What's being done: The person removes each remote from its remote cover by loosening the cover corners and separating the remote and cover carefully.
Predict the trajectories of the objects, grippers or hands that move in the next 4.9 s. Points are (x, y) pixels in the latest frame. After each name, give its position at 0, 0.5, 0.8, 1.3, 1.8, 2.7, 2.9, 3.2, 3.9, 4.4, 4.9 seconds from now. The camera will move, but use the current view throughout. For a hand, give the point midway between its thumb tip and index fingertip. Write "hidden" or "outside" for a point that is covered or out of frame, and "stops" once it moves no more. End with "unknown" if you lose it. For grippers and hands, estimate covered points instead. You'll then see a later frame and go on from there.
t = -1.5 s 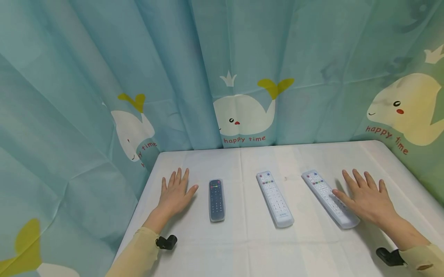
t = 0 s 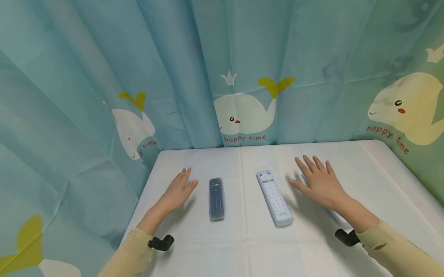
black remote control: (216, 199) (216, 199) (216, 199) (216, 199) (216, 199) (217, 199) (217, 199) (217, 198) (218, 196) (219, 192) (218, 186)
small translucent silicone remote cover: (216, 199) (216, 199) (216, 199) (216, 199) (216, 199) (217, 199) (217, 199) (217, 198) (218, 196) (219, 192) (218, 186)
left hand: (192, 175) (194, 178) (201, 184) (206, 190) (208, 192) (210, 193) (210, 194) (210, 194) (213, 190) (213, 185) (211, 181)
right hand: (295, 171) (260, 173) (243, 177) (229, 187) (225, 188) (223, 190) (223, 190) (223, 191) (224, 187) (224, 184) (222, 180)

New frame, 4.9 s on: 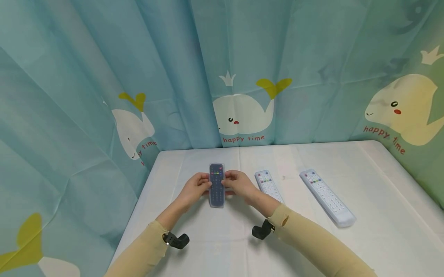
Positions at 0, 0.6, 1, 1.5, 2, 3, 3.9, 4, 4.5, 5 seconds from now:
black remote control: (216, 185) (215, 183) (215, 180) (214, 179) (214, 180) (214, 182) (212, 192) (211, 194) (210, 201) (211, 201)
small translucent silicone remote cover: (216, 185) (215, 183) (215, 180) (214, 179) (214, 180) (214, 182) (212, 192) (210, 194) (209, 204) (211, 203)
left hand: (210, 180) (208, 178) (208, 178) (207, 179) (206, 181) (207, 183) (208, 191) (209, 193) (209, 199) (209, 197)
right hand: (221, 179) (220, 178) (220, 177) (219, 178) (219, 180) (219, 182) (216, 192) (216, 194) (215, 201) (221, 190)

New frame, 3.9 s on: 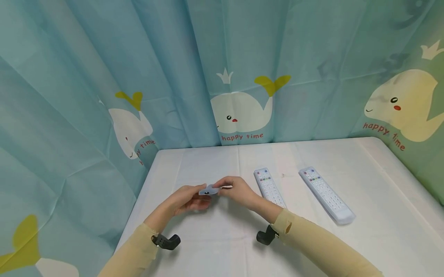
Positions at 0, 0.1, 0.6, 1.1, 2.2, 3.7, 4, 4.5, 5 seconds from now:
black remote control: (210, 191) (209, 193) (209, 200) (210, 200) (214, 197) (214, 187) stops
small translucent silicone remote cover: (210, 191) (209, 193) (208, 203) (209, 202) (214, 200) (214, 190) stops
left hand: (207, 190) (208, 192) (207, 198) (208, 196) (210, 189) (208, 181) (207, 179) (207, 176) (208, 168)
right hand: (215, 191) (215, 193) (213, 200) (220, 189) (222, 185) (218, 177) (217, 175) (217, 174) (217, 164)

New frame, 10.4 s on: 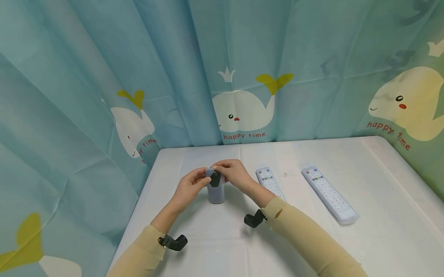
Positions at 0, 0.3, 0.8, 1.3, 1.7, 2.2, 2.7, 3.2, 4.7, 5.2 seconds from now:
right hand: (212, 167) (212, 168) (214, 170) (216, 172) (217, 175) (214, 179) (213, 179) (213, 179) (216, 180) (218, 176)

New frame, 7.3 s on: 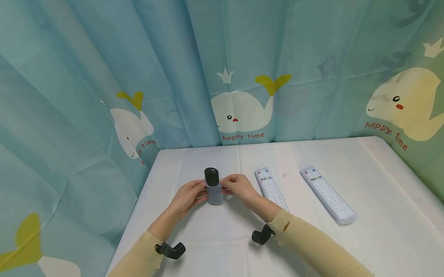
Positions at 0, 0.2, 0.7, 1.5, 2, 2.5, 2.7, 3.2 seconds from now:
left hand: (206, 184) (206, 184) (205, 188) (205, 191) (205, 193) (206, 193) (206, 192) (207, 189)

